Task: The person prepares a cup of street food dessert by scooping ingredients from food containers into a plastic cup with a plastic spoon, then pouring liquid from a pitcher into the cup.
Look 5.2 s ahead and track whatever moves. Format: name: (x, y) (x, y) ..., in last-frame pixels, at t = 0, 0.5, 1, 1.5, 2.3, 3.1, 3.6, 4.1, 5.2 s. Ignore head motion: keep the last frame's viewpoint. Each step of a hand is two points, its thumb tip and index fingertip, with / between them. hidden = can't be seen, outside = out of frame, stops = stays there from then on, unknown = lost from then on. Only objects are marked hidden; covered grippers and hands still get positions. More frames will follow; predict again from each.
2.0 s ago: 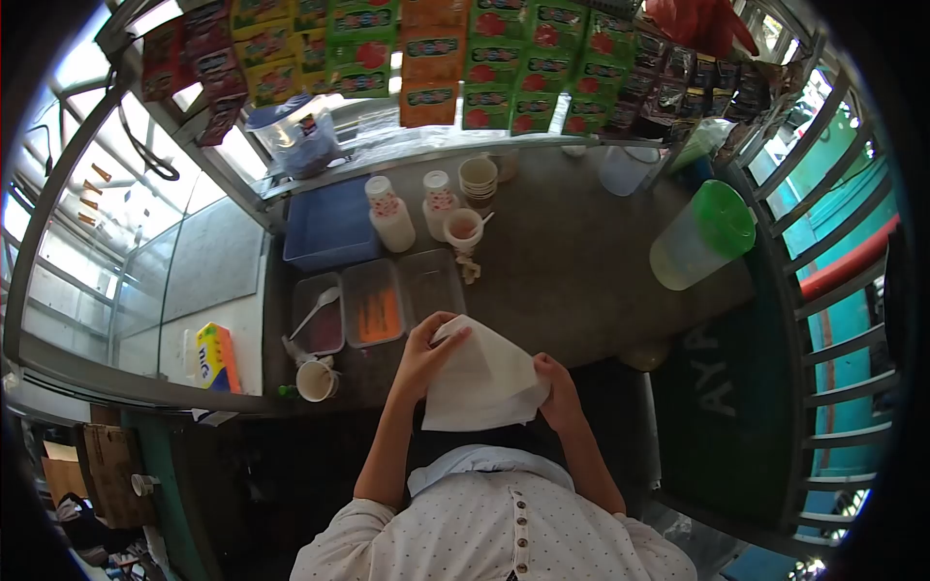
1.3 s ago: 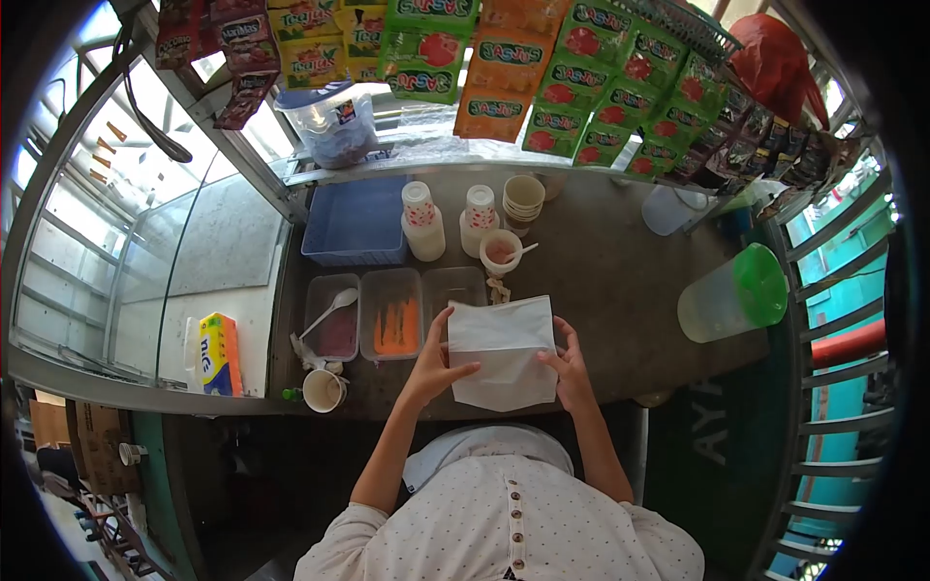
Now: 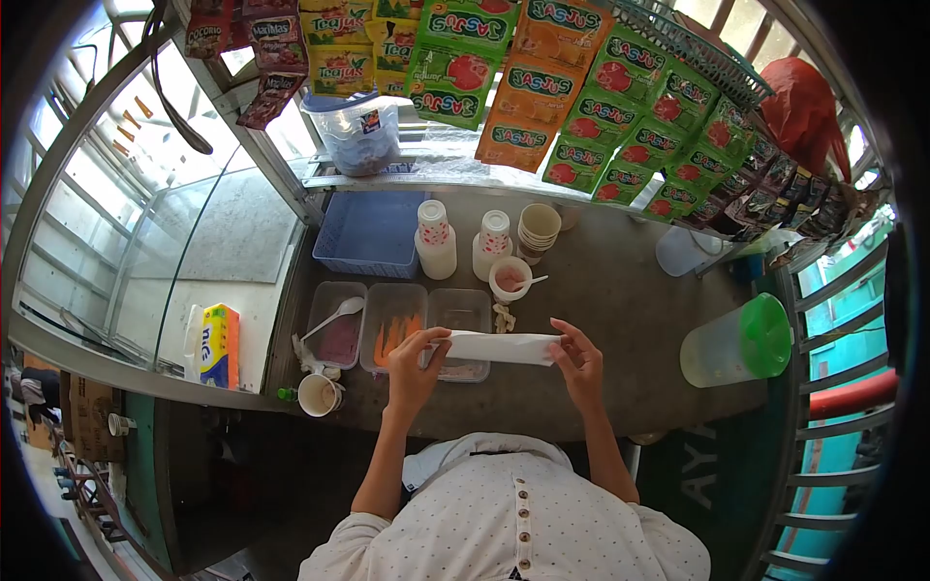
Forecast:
white paper napkin: (498, 347) (500, 357) (493, 376) (507, 377) (502, 358) (501, 361) (507, 385) (503, 384) (512, 383)
left hand: (449, 343)/(447, 330) (460, 349)/(459, 340) (479, 368)/(481, 361) (460, 338)/(484, 335) (478, 358)/(480, 348) (477, 369)/(476, 352) (517, 395)/(517, 363) (490, 368)/(498, 364) (499, 375)/(511, 370)
right hand: (553, 346)/(554, 321) (549, 360)/(549, 347) (495, 393)/(496, 360) (529, 368)/(520, 366) (534, 357)/(542, 328) (524, 371)/(527, 340) (515, 382)/(512, 346) (525, 377)/(529, 340) (528, 368)/(535, 333)

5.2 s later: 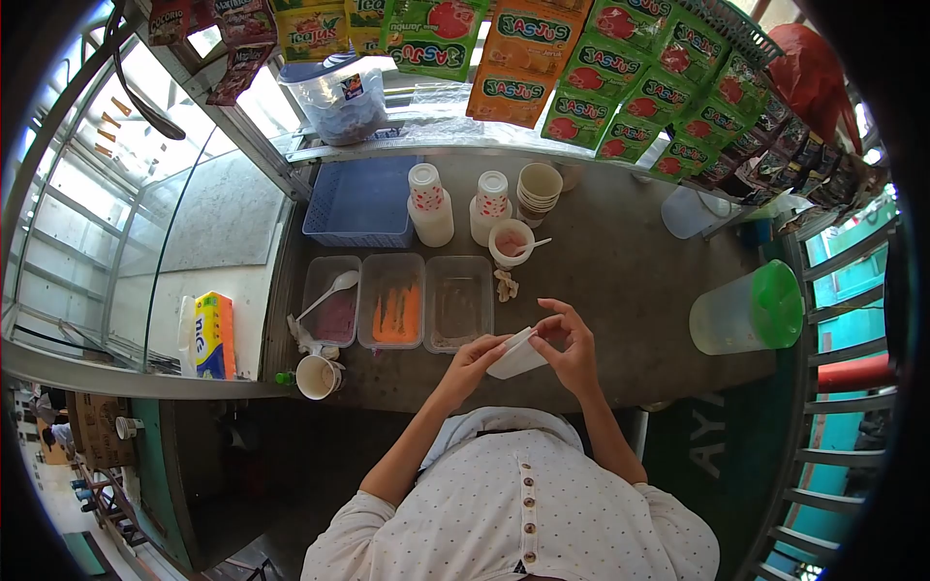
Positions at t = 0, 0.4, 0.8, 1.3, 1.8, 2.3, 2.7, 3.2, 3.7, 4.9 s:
white paper napkin: (517, 354) (518, 357) (519, 357) (524, 348) (530, 359) (530, 353) (513, 340) (513, 334) (512, 329) (514, 343)
left hand: (503, 347)/(516, 341) (507, 350)/(520, 342) (507, 349)/(520, 339) (502, 355)/(515, 338) (498, 338)/(516, 338) (512, 353)/(517, 347) (496, 340)/(500, 333) (487, 339)/(479, 310) (492, 344)/(488, 326) (496, 342)/(496, 326)
right hand: (534, 338)/(540, 301) (533, 343)/(539, 303) (531, 344)/(538, 304) (544, 335)/(552, 302) (542, 332)/(551, 307) (551, 323)/(562, 301) (528, 346)/(549, 292) (533, 341)/(535, 309) (534, 342)/(529, 327) (535, 328)/(530, 326)

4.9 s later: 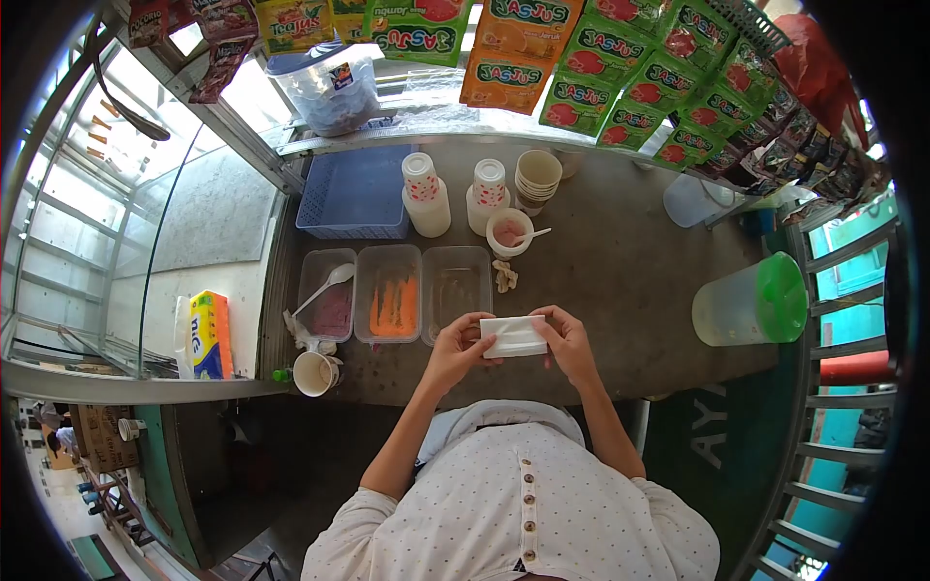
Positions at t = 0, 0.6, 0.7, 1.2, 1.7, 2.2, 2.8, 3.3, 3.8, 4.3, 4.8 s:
white paper napkin: (513, 337) (519, 362) (522, 360) (570, 220) (557, 209) (576, 201) (570, 283) (501, 288) (506, 321) (552, 320) (553, 269)
brown printed paper cup: (539, 170) (539, 170) (539, 170) (539, 170) (540, 172) (556, 165) (532, 247) (445, 275) (440, 305) (504, 361) (532, 367)
left hand: (495, 336)/(495, 319) (503, 353)/(505, 337) (510, 355)/(513, 338) (499, 323)/(500, 312) (509, 287)/(510, 267) (546, 230)/(530, 195) (558, 274)/(515, 205) (455, 276)/(455, 247) (452, 307)/(438, 280) (515, 384)/(492, 333) (530, 393)/(530, 339)
right hand: (535, 321)/(530, 319) (522, 359)/(513, 324) (526, 353)/(513, 334) (568, 199)/(568, 182) (555, 193)/(552, 187) (578, 192)/(572, 178) (576, 275)/(569, 252) (510, 318)/(504, 300) (520, 320)/(508, 309) (551, 292)/(542, 284) (549, 233)/(542, 225)

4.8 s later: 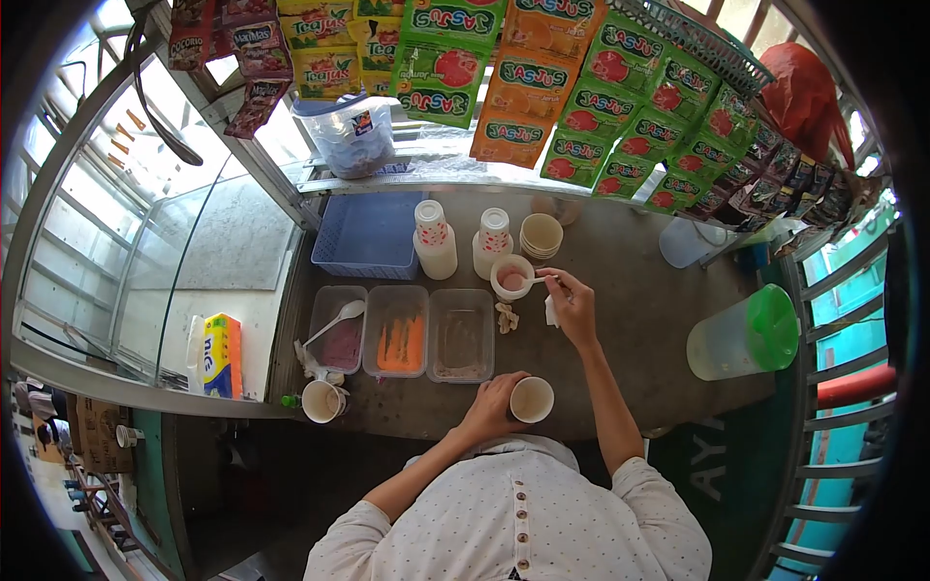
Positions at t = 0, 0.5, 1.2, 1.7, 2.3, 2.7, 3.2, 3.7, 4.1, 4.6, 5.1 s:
white paper napkin: (551, 311) (581, 347) (538, 351) (518, 352) (555, 336) (547, 357) (543, 351) (552, 348) (563, 334) (537, 350) (537, 334)
white plastic spoon: (536, 280) (525, 318) (493, 336) (517, 357) (526, 348) (529, 343) (530, 362) (531, 367) (537, 366) (524, 371) (471, 330)
left hand: (528, 427)/(528, 376) (528, 382)/(524, 352) (481, 361)/(492, 378) (509, 382)/(513, 400) (509, 375)/(514, 383) (506, 370)/(505, 359) (515, 382)/(518, 370) (518, 386)/(519, 374) (519, 384)/(524, 373) (511, 386)/(515, 376) (462, 357)/(468, 351)
right hand: (548, 278)/(542, 270) (594, 312)/(584, 309) (540, 350)/(542, 334) (517, 359)/(515, 352) (551, 337)/(557, 330) (540, 348)/(543, 339) (541, 347)/(545, 339) (538, 344)/(541, 334) (549, 333)/(553, 323) (526, 348)/(527, 339) (537, 329)/(532, 321)

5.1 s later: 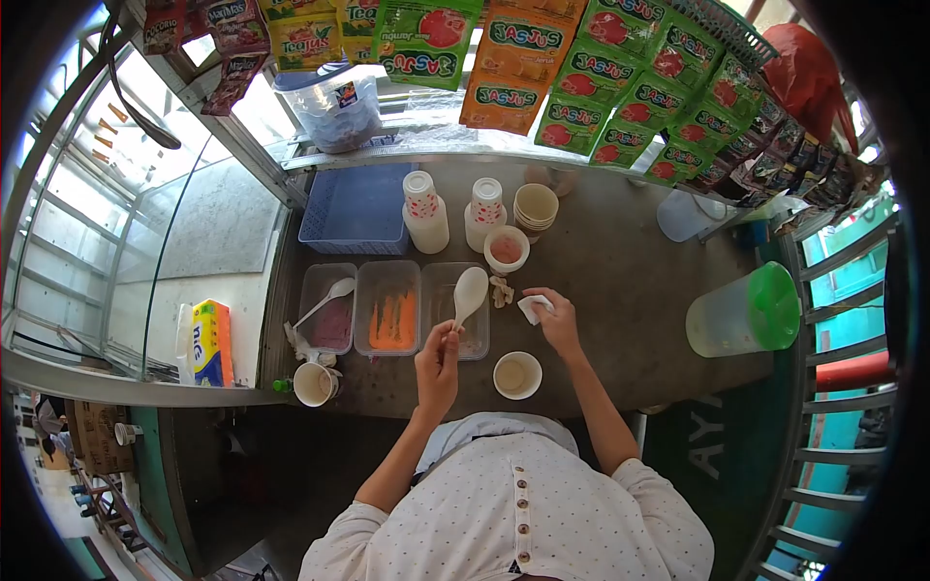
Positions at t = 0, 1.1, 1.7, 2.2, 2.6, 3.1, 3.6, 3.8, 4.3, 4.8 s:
white paper napkin: (533, 308) (597, 264) (595, 251) (590, 256) (558, 287) (526, 291) (527, 281) (514, 281) stops
white and pink cup with pink contents: (506, 250) (572, 238) (582, 223) stops
right hand: (534, 303)/(528, 295) (594, 244)/(586, 249) (595, 226)/(591, 238) (593, 229)/(585, 245) (542, 281)/(544, 279) (508, 295)/(518, 290) (511, 280)/(522, 278) (497, 285)/(517, 279) stops

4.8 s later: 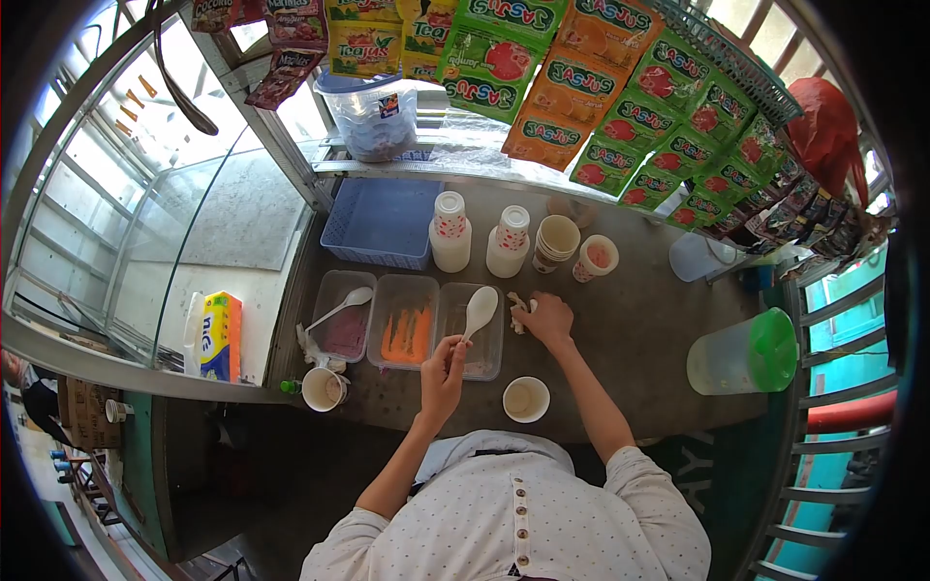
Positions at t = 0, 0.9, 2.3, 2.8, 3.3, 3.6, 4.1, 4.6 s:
white paper napkin: (532, 305) (378, 310) (488, 341) (508, 352) (555, 310) (485, 280) (473, 269) (476, 273)
white plastic spoon: (477, 317) (312, 405) (274, 410) (396, 344) (451, 303) (435, 308) (456, 318) (519, 329)
crumpled stained tissue scrap: (516, 311) (358, 335) (332, 400) hidden hidden hidden hidden hidden
left hand: (462, 345)/(467, 343) (342, 405)/(347, 410) (302, 411)/(303, 423) (426, 368)/(418, 377) (468, 333)/(459, 339) (452, 337)/(445, 342) (445, 346)/(455, 347) (504, 367)/(502, 356)
right hand: (515, 312)/(532, 305) (365, 322)/(371, 322) (485, 336)/(485, 333) (500, 343)/(499, 346) (558, 299)/(552, 302) (485, 285)/(483, 275) (482, 294)/(478, 270) (512, 360)/(501, 349)

